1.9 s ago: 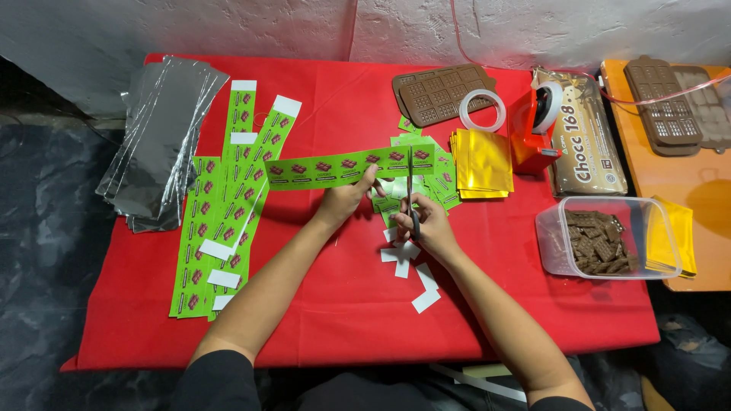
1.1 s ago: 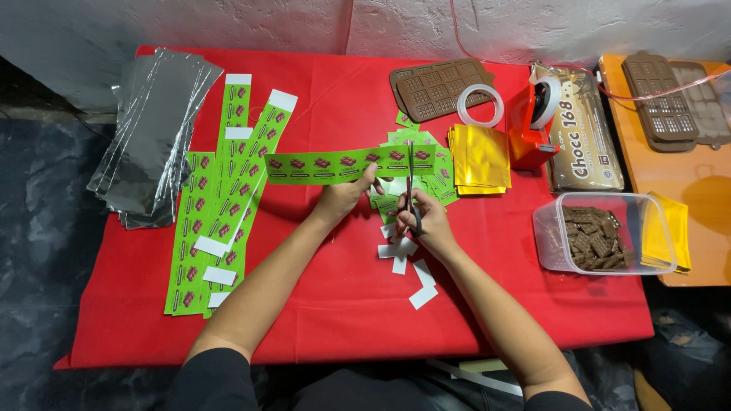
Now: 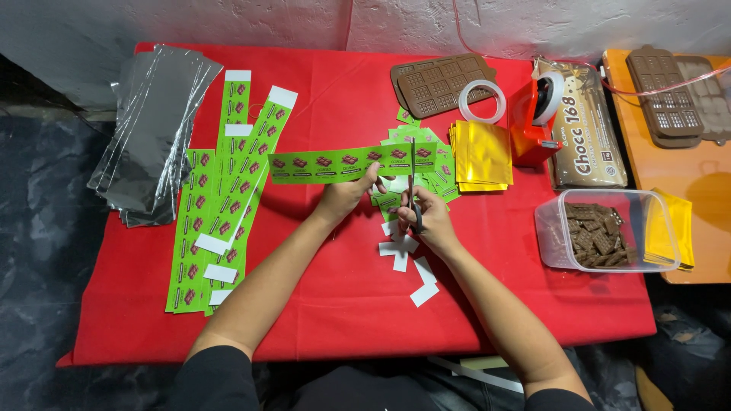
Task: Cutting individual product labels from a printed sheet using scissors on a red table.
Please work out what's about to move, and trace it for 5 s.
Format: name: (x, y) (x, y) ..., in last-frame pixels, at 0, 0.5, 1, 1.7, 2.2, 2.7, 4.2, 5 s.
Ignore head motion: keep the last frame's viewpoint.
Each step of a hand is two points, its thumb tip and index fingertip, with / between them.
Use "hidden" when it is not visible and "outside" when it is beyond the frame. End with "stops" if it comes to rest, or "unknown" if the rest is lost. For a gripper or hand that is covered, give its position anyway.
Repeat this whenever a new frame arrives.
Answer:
black-handled scissors: (412, 188) (413, 187) (415, 186) (415, 186) (414, 187) (426, 183) (460, 132) (448, 135)
green printed label strip: (352, 163) (354, 164) (357, 166) (358, 165) (355, 168) (343, 165) (358, 142) (339, 123)
left hand: (377, 165)/(382, 181) (383, 167)/(381, 177) (385, 170)/(383, 183) (388, 169)/(387, 183) (387, 169)/(383, 186) (379, 167)/(380, 181) (359, 135)/(375, 129) (342, 132)/(343, 120)
right hand: (394, 211)/(400, 204) (398, 206)/(400, 201) (398, 202)/(399, 199) (398, 203)/(402, 200) (397, 204)/(402, 202) (396, 205)/(423, 207) (430, 151)/(442, 139) (426, 151)/(428, 146)

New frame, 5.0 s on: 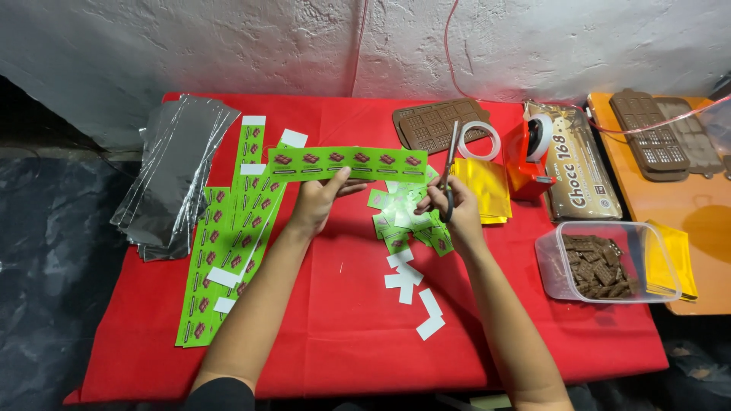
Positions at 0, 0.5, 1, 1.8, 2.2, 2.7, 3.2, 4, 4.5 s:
black-handled scissors: (448, 174) (398, 209) (409, 204) stops
left hand: (350, 172)/(350, 161) (349, 162)/(351, 158) (373, 173)/(368, 169) (369, 174)/(366, 168) (369, 175)/(366, 167) (369, 181)/(357, 157) (367, 177)/(356, 155) (362, 176)/(358, 157) (368, 174)/(360, 155)
right hand: (428, 188)/(430, 184) (381, 222)/(381, 217) (388, 216)/(388, 212) (386, 219)/(386, 214) (387, 220)/(386, 214) (386, 217)/(389, 215) stops

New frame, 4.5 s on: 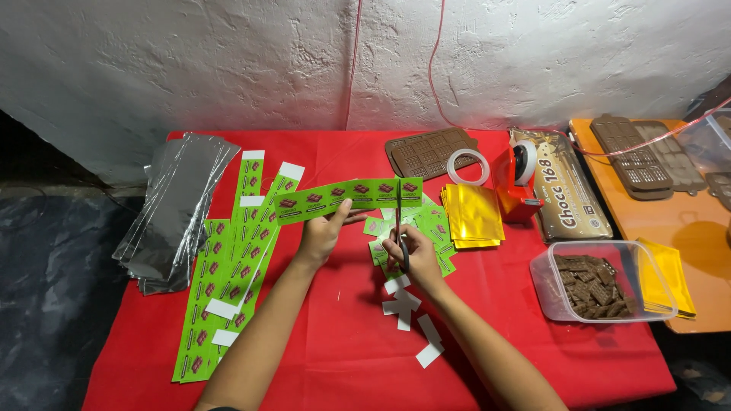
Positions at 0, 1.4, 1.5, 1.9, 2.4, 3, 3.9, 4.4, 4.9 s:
black-handled scissors: (399, 228) (406, 223) (406, 223) (405, 224) (408, 222) (409, 223) (434, 210) (424, 214) (397, 236)
green printed label strip: (348, 196) (356, 202) (356, 201) (356, 201) (358, 203) (357, 204) (367, 207) (350, 197) (349, 197)
left hand: (361, 204)/(353, 186) (363, 208)/(360, 194) (360, 208)/(361, 197) (366, 209)/(361, 195) (370, 207)/(368, 201) (369, 202)/(374, 205) (362, 215)/(376, 229) (355, 202)/(373, 211) (356, 202)/(372, 214)
right hand: (382, 242)/(387, 242) (389, 236)/(392, 238) (389, 237)/(392, 239) (388, 238)/(392, 240) (391, 236)/(393, 237) (391, 237)/(395, 237) (415, 218)/(417, 228) (406, 224)/(410, 224) (379, 253)/(376, 248)

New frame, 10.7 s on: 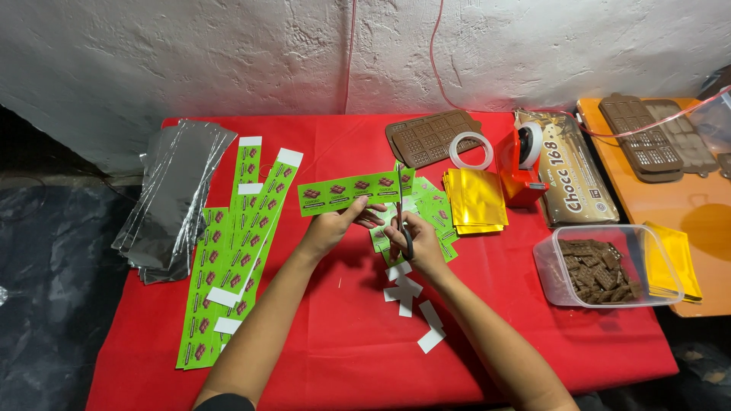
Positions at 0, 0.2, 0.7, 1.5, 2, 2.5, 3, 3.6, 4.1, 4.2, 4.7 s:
black-handled scissors: (401, 213) (407, 209) (414, 200) (448, 187) (452, 187) (448, 188) (396, 220) (400, 215) stops
green printed label strip: (351, 192) (348, 194) (350, 193) (377, 196) (383, 190) (375, 186) (355, 170) (372, 184) stops
left hand: (367, 199)/(384, 208) (368, 199)/(385, 208) (371, 199)/(387, 207) (364, 200)/(369, 207) (369, 202)/(381, 206) (367, 196)/(373, 194) (353, 184)/(355, 180) (366, 195)/(373, 195) stops
right hand: (384, 230)/(390, 232) (388, 224)/(393, 225) (392, 219)/(417, 227) (421, 201)/(427, 193) (425, 197)/(434, 188) (423, 199)/(428, 190) (380, 235)/(379, 231) (383, 230)/(383, 229) stops

